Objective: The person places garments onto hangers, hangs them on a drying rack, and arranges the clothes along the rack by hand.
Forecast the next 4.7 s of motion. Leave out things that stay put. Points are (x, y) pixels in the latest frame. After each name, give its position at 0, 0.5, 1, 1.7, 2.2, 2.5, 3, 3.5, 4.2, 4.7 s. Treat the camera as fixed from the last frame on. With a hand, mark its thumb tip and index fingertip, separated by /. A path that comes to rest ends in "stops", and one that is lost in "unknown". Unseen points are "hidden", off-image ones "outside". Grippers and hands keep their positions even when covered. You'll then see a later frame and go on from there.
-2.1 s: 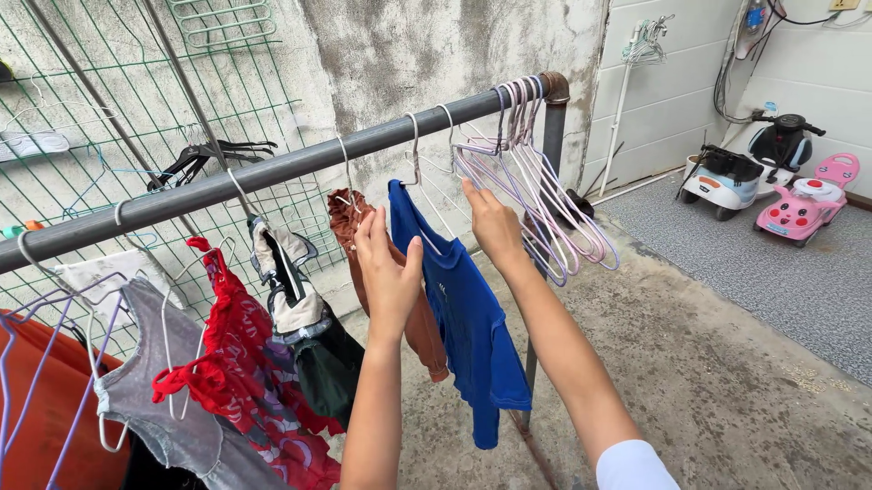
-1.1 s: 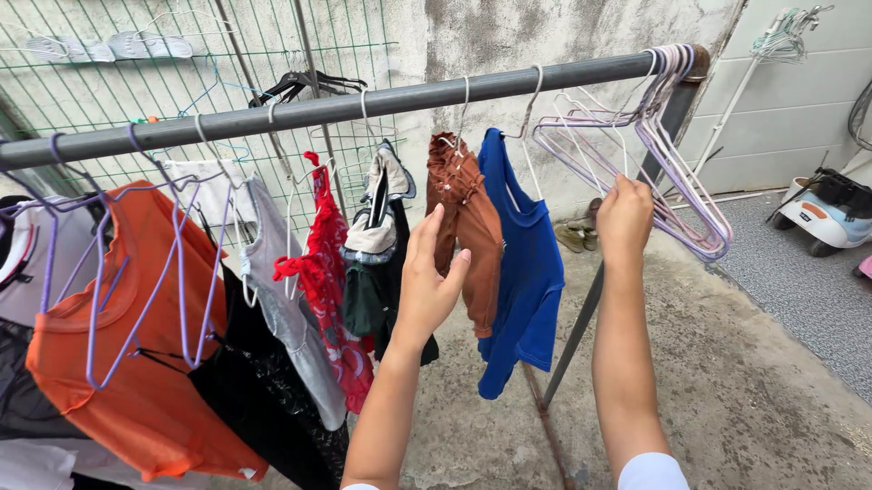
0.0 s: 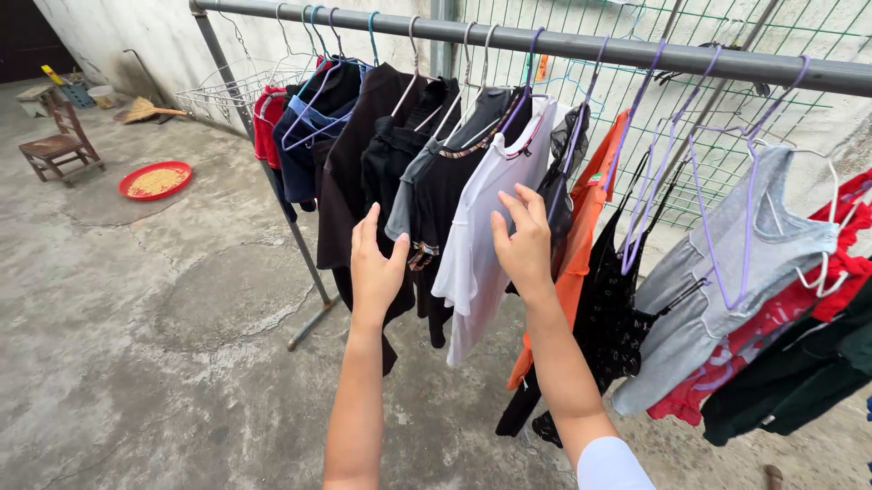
metal clip drying hanger: (238, 93) (238, 93) (238, 93) (238, 93) (238, 93) (238, 93) (238, 93) (238, 93) (297, 62) (310, 57)
dark brown shirt on blue hanger: (347, 184) (347, 184) (347, 184) (347, 184) (405, 196) (406, 205) (406, 204) (474, 214) stops
black shorts on pink hanger: (392, 157) (392, 157) (392, 157) (392, 157) (439, 137) (457, 165) (445, 163) (409, 115) stops
gray T-shirt: (416, 184) (416, 184) (456, 182) (427, 158) (465, 154) stops
black shirt with plaid trim: (443, 204) (443, 204) (479, 198) (455, 177) (496, 164) stops
left hand: (405, 236)/(375, 204) (442, 145)/(435, 123) (487, 149)/(495, 150) (450, 127)/(451, 110) (433, 123)/(431, 100) (431, 125)/(442, 109) (429, 119)/(438, 109) (330, 89)/(332, 81) (347, 131)/(352, 115) (348, 136)/(355, 118)
right hand: (496, 216)/(503, 194) (486, 152)/(497, 134) (512, 150)/(527, 140) (490, 143)/(508, 121) (438, 130)/(456, 113) (477, 137)/(499, 122) (473, 134)/(493, 119) (366, 107)/(377, 93) (359, 107)/(368, 99) (381, 109)/(397, 105)

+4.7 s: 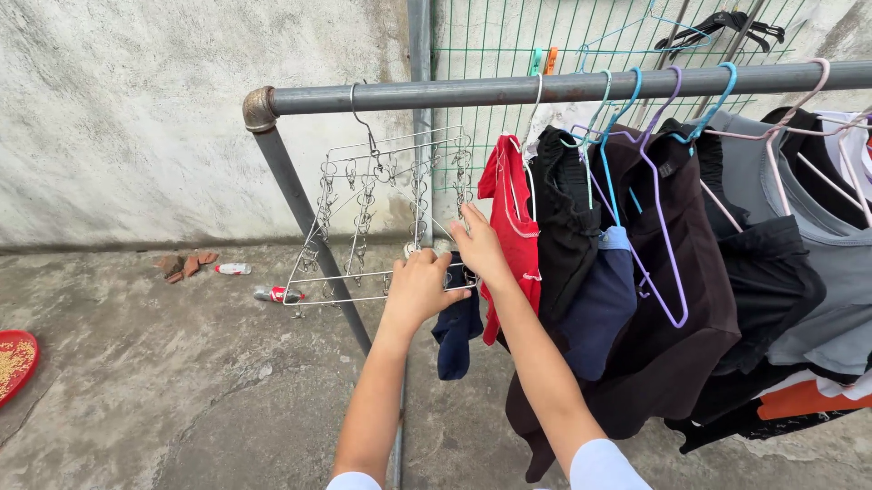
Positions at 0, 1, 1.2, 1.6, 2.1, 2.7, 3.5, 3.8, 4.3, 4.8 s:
metal clip drying hanger: (384, 222) (459, 250) stops
red shirt with white stitching: (511, 225) (526, 242) (525, 246) (570, 296) stops
small black shorts on mint hanger: (563, 218) (577, 207) (571, 211) (588, 234) stops
navy shorts with light blue waistband: (604, 299) (604, 299) (604, 299) (680, 293) (615, 246) (608, 246) (617, 266) (651, 292) (781, 327) (781, 327)
dark camisole on purple hanger: (643, 272) (643, 272) (643, 272) (655, 184) (618, 277) (642, 283) (722, 302) stops
dark brown shirt on blue hanger: (681, 293) (681, 293) (681, 293) (681, 293) (647, 333) (677, 327) (693, 335) (726, 349) (795, 348) (795, 348)
black shorts on pink hanger: (756, 279) (756, 279) (756, 279) (756, 279) (756, 279) (756, 279) (756, 279) (756, 279) (809, 272) (700, 234)
gray T-shirt: (817, 265) (817, 265) (817, 265) (817, 265) (817, 265) (817, 265) (817, 265) (817, 265) (836, 260) (750, 265)
left hand: (466, 295)/(446, 259) (511, 183)/(493, 160) (512, 191)/(488, 163) (662, 241)/(641, 196) (658, 218)/(632, 206) (643, 209)/(632, 215) (587, 211)/(564, 188) (611, 222)/(586, 186) (829, 240)/(797, 197) (682, 223)/(674, 219)
right hand: (453, 221)/(463, 201) (584, 180)/(586, 161) (576, 182)/(580, 161) (682, 225)/(689, 202) (665, 214)/(675, 179) (676, 207)/(671, 179) (683, 202)/(685, 174) (699, 211)/(708, 181) (831, 220)/(855, 185) (728, 203)/(720, 185)

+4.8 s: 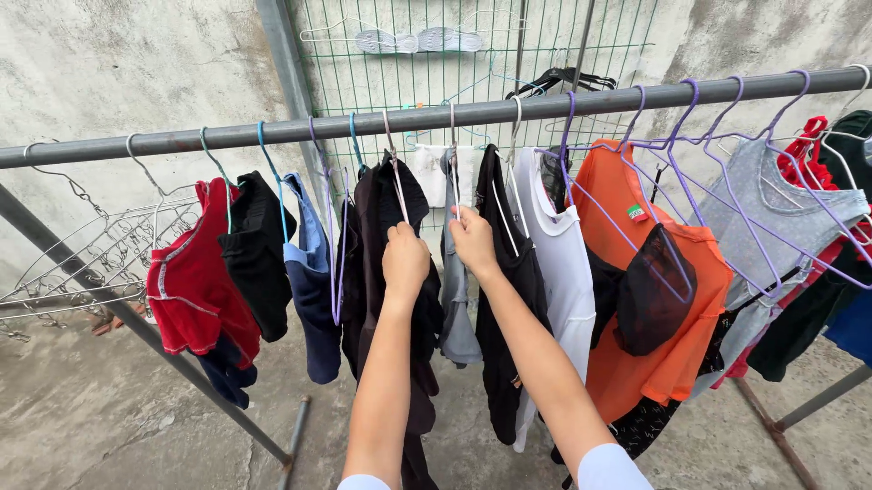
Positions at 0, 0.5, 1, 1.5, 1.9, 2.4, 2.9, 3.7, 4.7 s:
black shorts on pink hanger: (406, 245) (416, 247) (447, 278) stops
gray T-shirt: (458, 272) (463, 282) (511, 287) stops
black shirt with plaid trim: (507, 279) (507, 279) (547, 315) (550, 313) (537, 316) (558, 328) (575, 307) stops
white T-shirt: (561, 272) (561, 272) (583, 315) (568, 293) (565, 299) (580, 294) (609, 293) stops
black mesh garment: (647, 289) (647, 289) (647, 289) (647, 289) (647, 289) (647, 289) (647, 289) (647, 289) (655, 256)
orange T-shirt: (647, 272) (647, 272) (647, 272) (647, 272) (647, 272) (647, 272) (692, 316) (677, 308) (683, 296)
black camisole on purple hanger: hidden hidden hidden hidden hidden hidden (726, 374) (709, 300) (711, 335)
black patterned camisole: hidden hidden hidden hidden hidden hidden (766, 384) (761, 349) (765, 372)
left hand: (415, 238)/(407, 235) (419, 244)/(413, 239) (539, 253)/(516, 223) (551, 237)/(530, 210) (520, 255)/(498, 228) (552, 260)/(530, 227) (707, 256)/(693, 219) (666, 211)/(657, 200) (618, 242)/(601, 229)
right hand: (452, 221)/(452, 207) (458, 227)/(457, 214) (570, 234)/(580, 214) (557, 221)/(556, 196) (537, 228)/(538, 202) (574, 236)/(583, 208) (723, 228)/(736, 208) (674, 202)/(664, 181) (694, 210)/(687, 191)

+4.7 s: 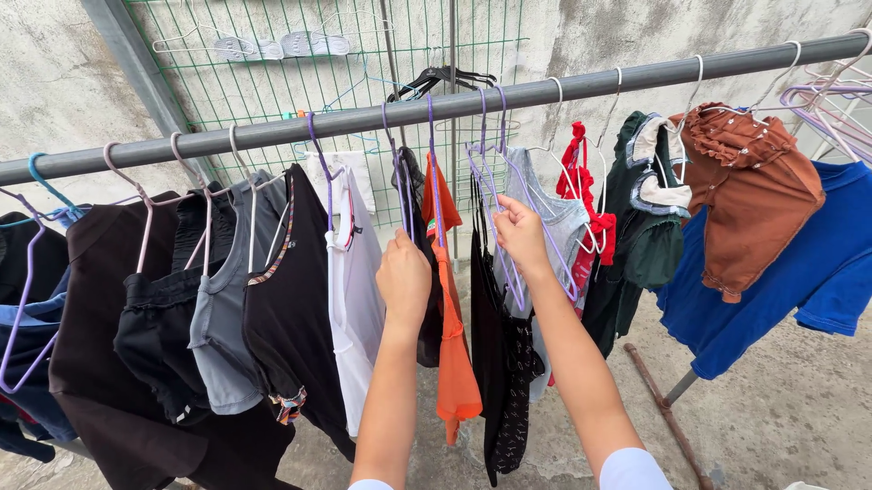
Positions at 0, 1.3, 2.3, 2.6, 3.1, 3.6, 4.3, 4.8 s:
black mesh garment: (420, 259) (471, 300) stops
black camisole on purple hanger: (486, 333) (522, 315) (537, 329) stops
black patterned camisole: (515, 367) (575, 404) (712, 300) stops
light gray sleeveless dress: (545, 245) (545, 245) (622, 261) (590, 249) stops
red patterned dress: (583, 218) (583, 218) (680, 269) (691, 274) (624, 249) (634, 239) stops
dark green dress with white collar: (638, 225) (638, 225) (638, 225) (671, 241) (664, 240) (681, 221) (654, 226) (694, 230)
rust brown ruffled garment: (743, 191) (743, 191) (743, 191) (743, 191) (743, 191) (738, 189) (727, 198) (758, 174)
left hand: (411, 246)/(400, 234) (524, 231)/(496, 217) (665, 240)/(654, 208) (713, 203)/(698, 168) (666, 200)/(655, 180) (761, 210)/(731, 173) (726, 215)/(714, 190) (760, 239)/(740, 195)
right hand: (494, 215)/(495, 196) (559, 206)/(571, 187) (660, 191)/(660, 182) (701, 186)/(709, 165) (713, 175)/(710, 160) (769, 173)/(775, 148) (773, 177)/(779, 152) (782, 191)/(801, 166)

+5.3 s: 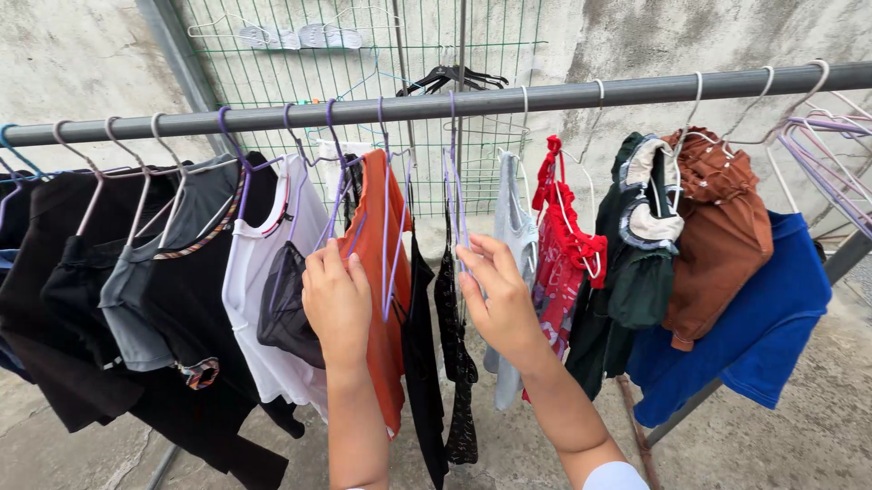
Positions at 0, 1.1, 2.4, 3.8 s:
black camisole on purple hanger: (422, 354) (416, 320) (418, 266) (418, 266)
black patterned camisole: (456, 354) (427, 356) (432, 350) (510, 415)
red patterned dress: (561, 259) (561, 259) (550, 249) (629, 322)
left hand: (352, 257)/(332, 240) (388, 245)/(381, 239) (485, 241)/(461, 202) (624, 451)/(625, 396)
right hand: (463, 275)/(458, 246) (431, 210)/(433, 193) (531, 195)/(546, 174) outside/(743, 477)

